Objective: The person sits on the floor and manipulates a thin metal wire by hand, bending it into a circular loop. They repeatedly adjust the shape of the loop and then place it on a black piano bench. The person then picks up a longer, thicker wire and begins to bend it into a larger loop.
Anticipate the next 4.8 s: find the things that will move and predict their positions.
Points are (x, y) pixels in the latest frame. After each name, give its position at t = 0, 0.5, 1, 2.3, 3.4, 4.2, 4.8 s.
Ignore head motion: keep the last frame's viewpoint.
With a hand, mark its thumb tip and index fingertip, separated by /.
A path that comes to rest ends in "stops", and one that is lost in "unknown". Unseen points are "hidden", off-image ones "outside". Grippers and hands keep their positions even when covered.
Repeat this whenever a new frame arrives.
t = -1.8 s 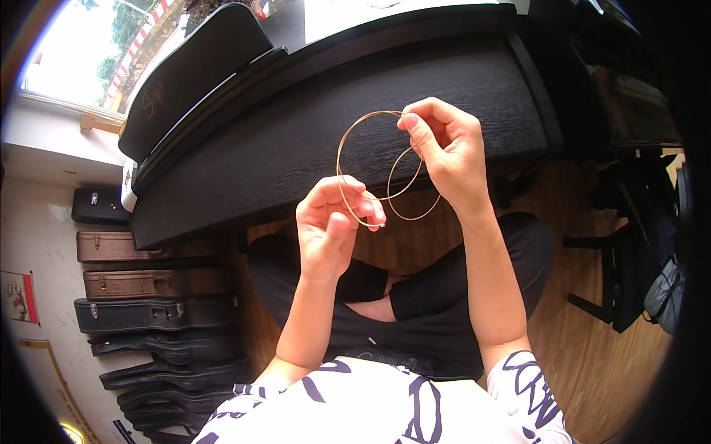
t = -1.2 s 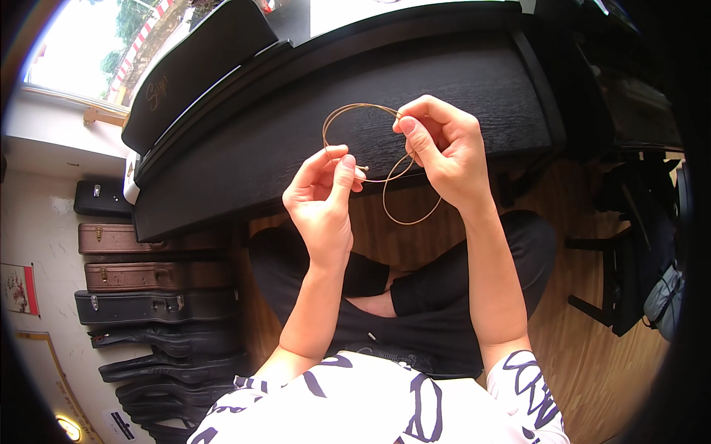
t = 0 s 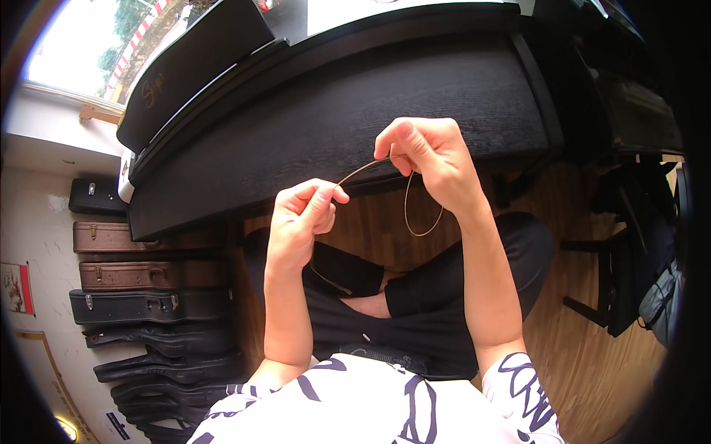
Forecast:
thin bronze guitar string: (370, 164) (352, 173) (355, 195) (141, 317) (188, 78) (161, 91) (176, 95)
left hand: (328, 186)/(343, 201) (260, 222)/(278, 232) (309, 216)/(319, 221) (154, 292)/(168, 295) (219, 154)/(217, 151) (207, 147)/(207, 146) (206, 141)/(198, 133)
right hand: (393, 124)/(386, 157) (410, 108)/(405, 146) (379, 193)/(347, 201) (423, 176)/(417, 178) (155, 37)/(153, 39) (126, 43)/(126, 42) (171, 43)/(167, 41)

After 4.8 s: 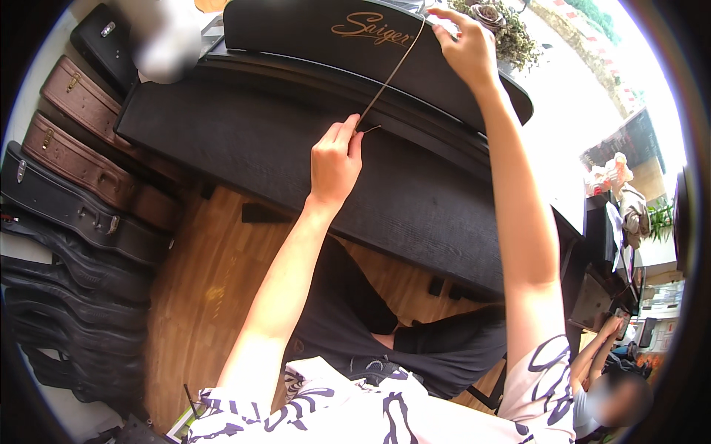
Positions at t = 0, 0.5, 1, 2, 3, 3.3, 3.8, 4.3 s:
thin bronze guitar string: (394, 72) (403, 60) (387, 52) (426, 67) stops
thick brass guitar string with red end: hidden hidden hidden hidden (544, 202) (536, 237) (532, 244) (526, 244)
left hand: (357, 133)/(359, 119) (364, 131)/(364, 128) (351, 130)/(350, 111) (533, 224)/(546, 214) (539, 202)/(542, 198) (537, 226)/(540, 224) (530, 239)/(531, 238) (532, 242)/(534, 238)
right hand: (438, 27)/(431, 15) (384, 170)/(380, 158) (532, 407)/(533, 418) (589, 346)/(587, 346) (531, 248)/(532, 238) (540, 242)/(546, 232) (536, 246)/(541, 240) (529, 245)/(534, 240)

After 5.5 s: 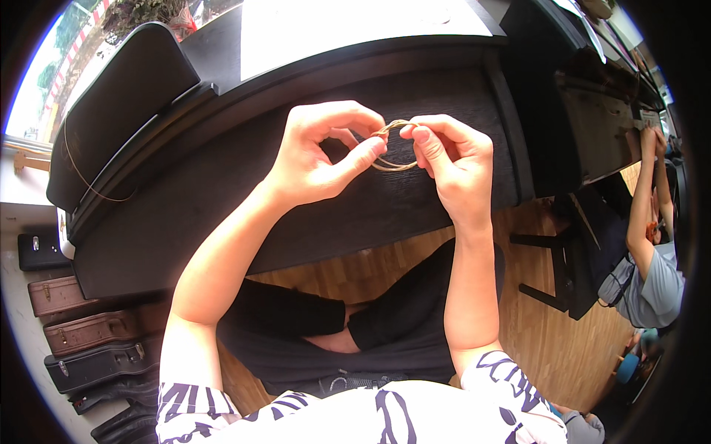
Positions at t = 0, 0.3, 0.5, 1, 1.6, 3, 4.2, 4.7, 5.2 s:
thick brass guitar string with red end: (394, 147) (381, 155) (381, 155) (376, 162) (384, 149) (385, 140) (432, 145) (439, 138) (430, 142)
left hand: (377, 142)/(385, 132) (375, 129)/(383, 126) (372, 127)/(376, 124) (375, 151)/(379, 147) (365, 118)/(379, 108) (369, 135)/(383, 128) (363, 113)/(375, 109) (304, 72)/(324, 73) (234, 56)/(251, 56)
right hand: (408, 134)/(401, 128) (399, 141)/(389, 134) (402, 140)/(391, 134) (394, 142)/(390, 136) (407, 135)/(399, 140) (407, 130)/(397, 128) (430, 119)/(431, 120) (420, 129)/(419, 115) (475, 122)/(478, 121)

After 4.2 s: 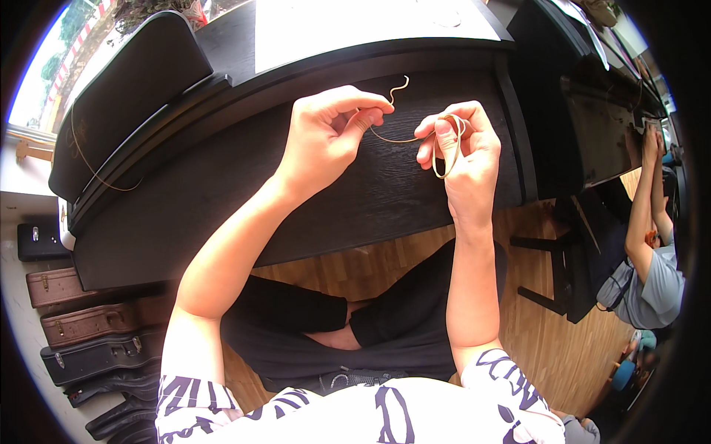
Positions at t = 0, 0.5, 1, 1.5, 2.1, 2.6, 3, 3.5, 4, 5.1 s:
thick brass guitar string with red end: (440, 142) (447, 136) (438, 139) (416, 189) (426, 191) (430, 195) (421, 204) (432, 227) (425, 153) (188, 359)
left hand: (373, 109)/(385, 106) (317, 67)/(337, 69) (250, 47)/(267, 48) (374, 105)/(367, 107) (389, 134)/(376, 83) (383, 129)/(370, 88) (381, 132)/(373, 95) (383, 151)/(373, 114) (397, 131)/(399, 129) (152, 353)/(173, 353)
right hand: (438, 117)/(439, 118) (428, 126)/(428, 113) (480, 122)/(483, 121) (443, 121)/(445, 122) (441, 101)/(445, 105) (441, 103)/(445, 100) (442, 99)/(446, 81) (445, 109)/(444, 101) (440, 146)/(442, 133) (228, 343)/(238, 348)

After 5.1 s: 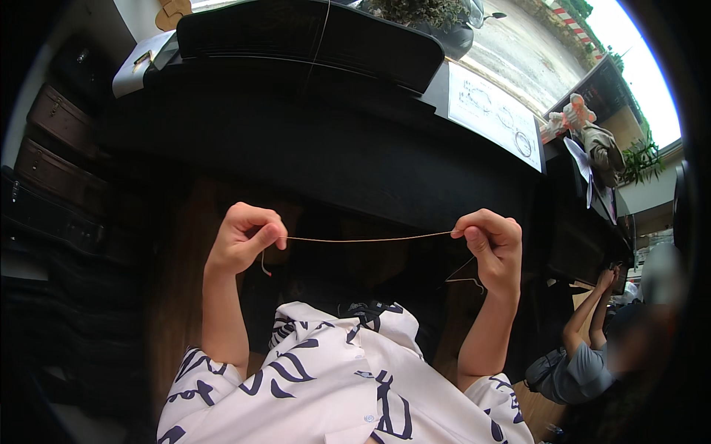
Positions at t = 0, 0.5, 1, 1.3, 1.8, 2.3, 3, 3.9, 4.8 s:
thick brass guitar string with red end: (369, 240) (253, 17) outside (273, 40) (310, 45) (318, 40) (343, 39) (342, 34) (330, 65)
coiled copper guitar string: (522, 144) (522, 144) (522, 144) (522, 144) (522, 144) (522, 144) (522, 144) (522, 144) (470, 169)
left hand: (281, 228)/(282, 243) (202, 179)/(214, 186) (248, 83)/(251, 83) (264, 103)/(267, 101) (275, 107)/(278, 103) (278, 100)/(279, 95) (297, 97)/(298, 91) (295, 106)/(295, 104) (383, 155)/(387, 141)
right hand: (463, 223)/(457, 231) outside unknown

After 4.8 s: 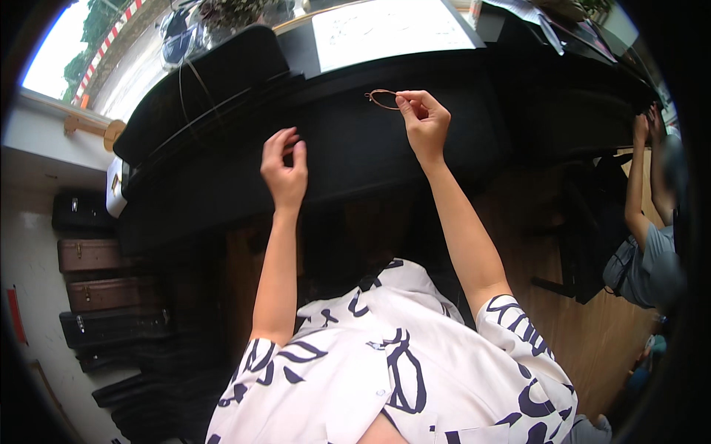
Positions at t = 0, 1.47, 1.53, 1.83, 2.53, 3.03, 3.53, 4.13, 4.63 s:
coiled copper guitar string: (384, 100) (354, 140) (354, 140) (356, 139) (353, 140) (351, 147) (352, 159) (358, 146) (357, 144)
left hand: (297, 144)/(291, 130) (344, 132)/(347, 130) (345, 132)/(348, 130) (349, 132)/(354, 135) (345, 132)/(345, 124) (343, 132)/(348, 130) (347, 132)/(348, 128) (348, 136)/(348, 132) (340, 132)/(338, 132)
right hand: (399, 96)/(400, 98) (368, 122)/(367, 122) (370, 122)/(369, 122) (372, 119)/(371, 122) (370, 122)/(369, 124) (360, 130)/(357, 125) (355, 138)/(355, 135) (367, 124)/(370, 123) (371, 121)/(372, 122)

